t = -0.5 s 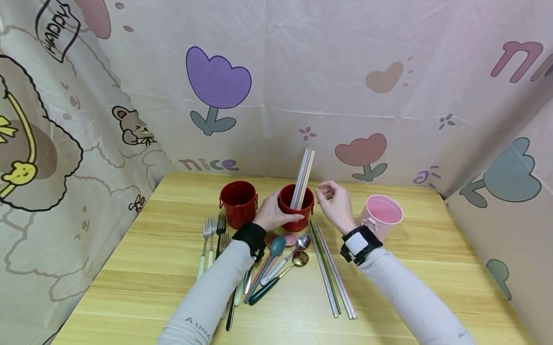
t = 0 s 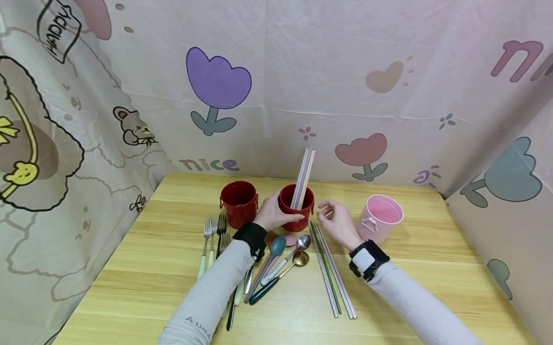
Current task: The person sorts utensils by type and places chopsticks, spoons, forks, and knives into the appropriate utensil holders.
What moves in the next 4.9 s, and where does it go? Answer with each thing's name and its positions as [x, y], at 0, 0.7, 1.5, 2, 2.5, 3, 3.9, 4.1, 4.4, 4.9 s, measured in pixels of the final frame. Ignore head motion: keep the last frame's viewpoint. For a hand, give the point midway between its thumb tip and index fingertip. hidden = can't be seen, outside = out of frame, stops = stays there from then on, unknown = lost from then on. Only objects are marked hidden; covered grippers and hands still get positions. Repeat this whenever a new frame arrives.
pink chopstick: [336, 269] [336, 269] [336, 269] [338, 269] [340, 269] [341, 263] [340, 250] [338, 246] [335, 238] [328, 211]
right hand: [315, 214] [325, 247] [331, 269] [332, 269] [331, 267] [333, 263] [331, 248] [329, 244] [327, 237] [323, 212]

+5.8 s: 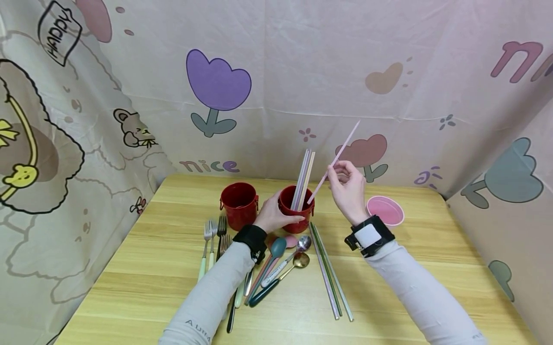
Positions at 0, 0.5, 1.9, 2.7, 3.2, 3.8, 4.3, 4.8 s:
pink chopstick: [334, 162] [321, 175] [306, 185] stops
right hand: [325, 167] [313, 181] [321, 224] [324, 254] [324, 263] [325, 266] [327, 268] [329, 265]

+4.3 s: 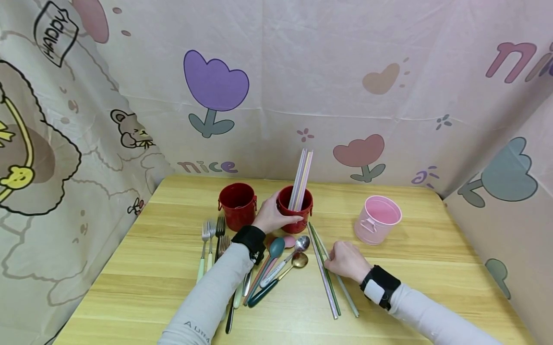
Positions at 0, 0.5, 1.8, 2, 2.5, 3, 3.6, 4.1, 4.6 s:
pale mint chopstick: [334, 271] [337, 267] [334, 224] [331, 213] [324, 186] [330, 166] [314, 189] [303, 185] [303, 185]
right hand: [326, 268] [328, 265] [326, 221] [323, 210] [317, 184] [322, 167] [311, 181] [311, 199] [314, 214]

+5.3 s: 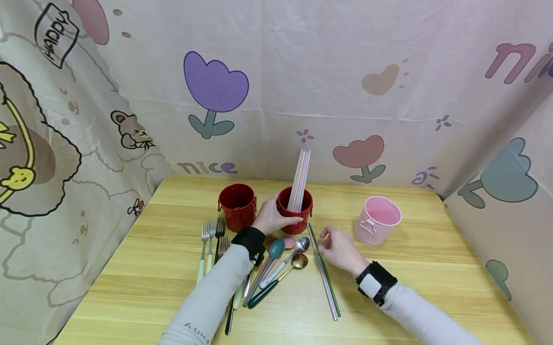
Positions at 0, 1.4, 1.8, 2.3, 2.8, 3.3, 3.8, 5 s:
dark green chopstick: [325, 268] [327, 268] [329, 265] [331, 261] [333, 255] [335, 239] [329, 211] [327, 169]
right hand: [316, 246] [321, 268] [321, 266] [324, 263] [325, 255] [326, 240] [322, 211] [318, 173]

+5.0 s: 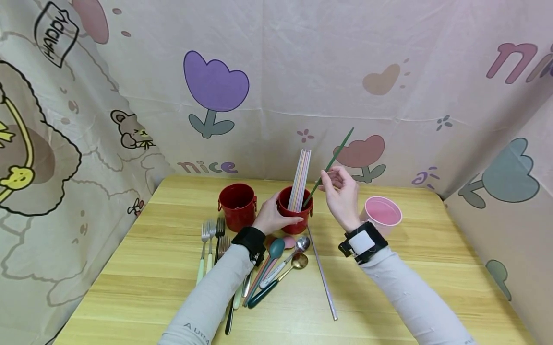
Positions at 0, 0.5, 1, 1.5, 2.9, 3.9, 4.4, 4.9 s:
dark green chopstick: [327, 169] [311, 186] [304, 186] stops
right hand: [318, 173] [308, 189] [311, 205] [314, 225] [310, 264] [316, 270] [319, 270] [322, 270]

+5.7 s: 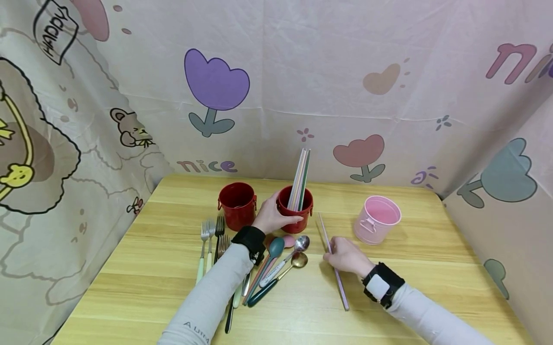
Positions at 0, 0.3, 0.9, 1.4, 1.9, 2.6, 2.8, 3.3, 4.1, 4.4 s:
lavender chopstick: [334, 262] [333, 256] [328, 222] [328, 186] [331, 162] [317, 171] [307, 184] stops
right hand: [323, 258] [323, 250] [321, 220] [321, 185] [322, 163] [308, 176] [307, 180] [308, 200] [325, 215] [350, 207]

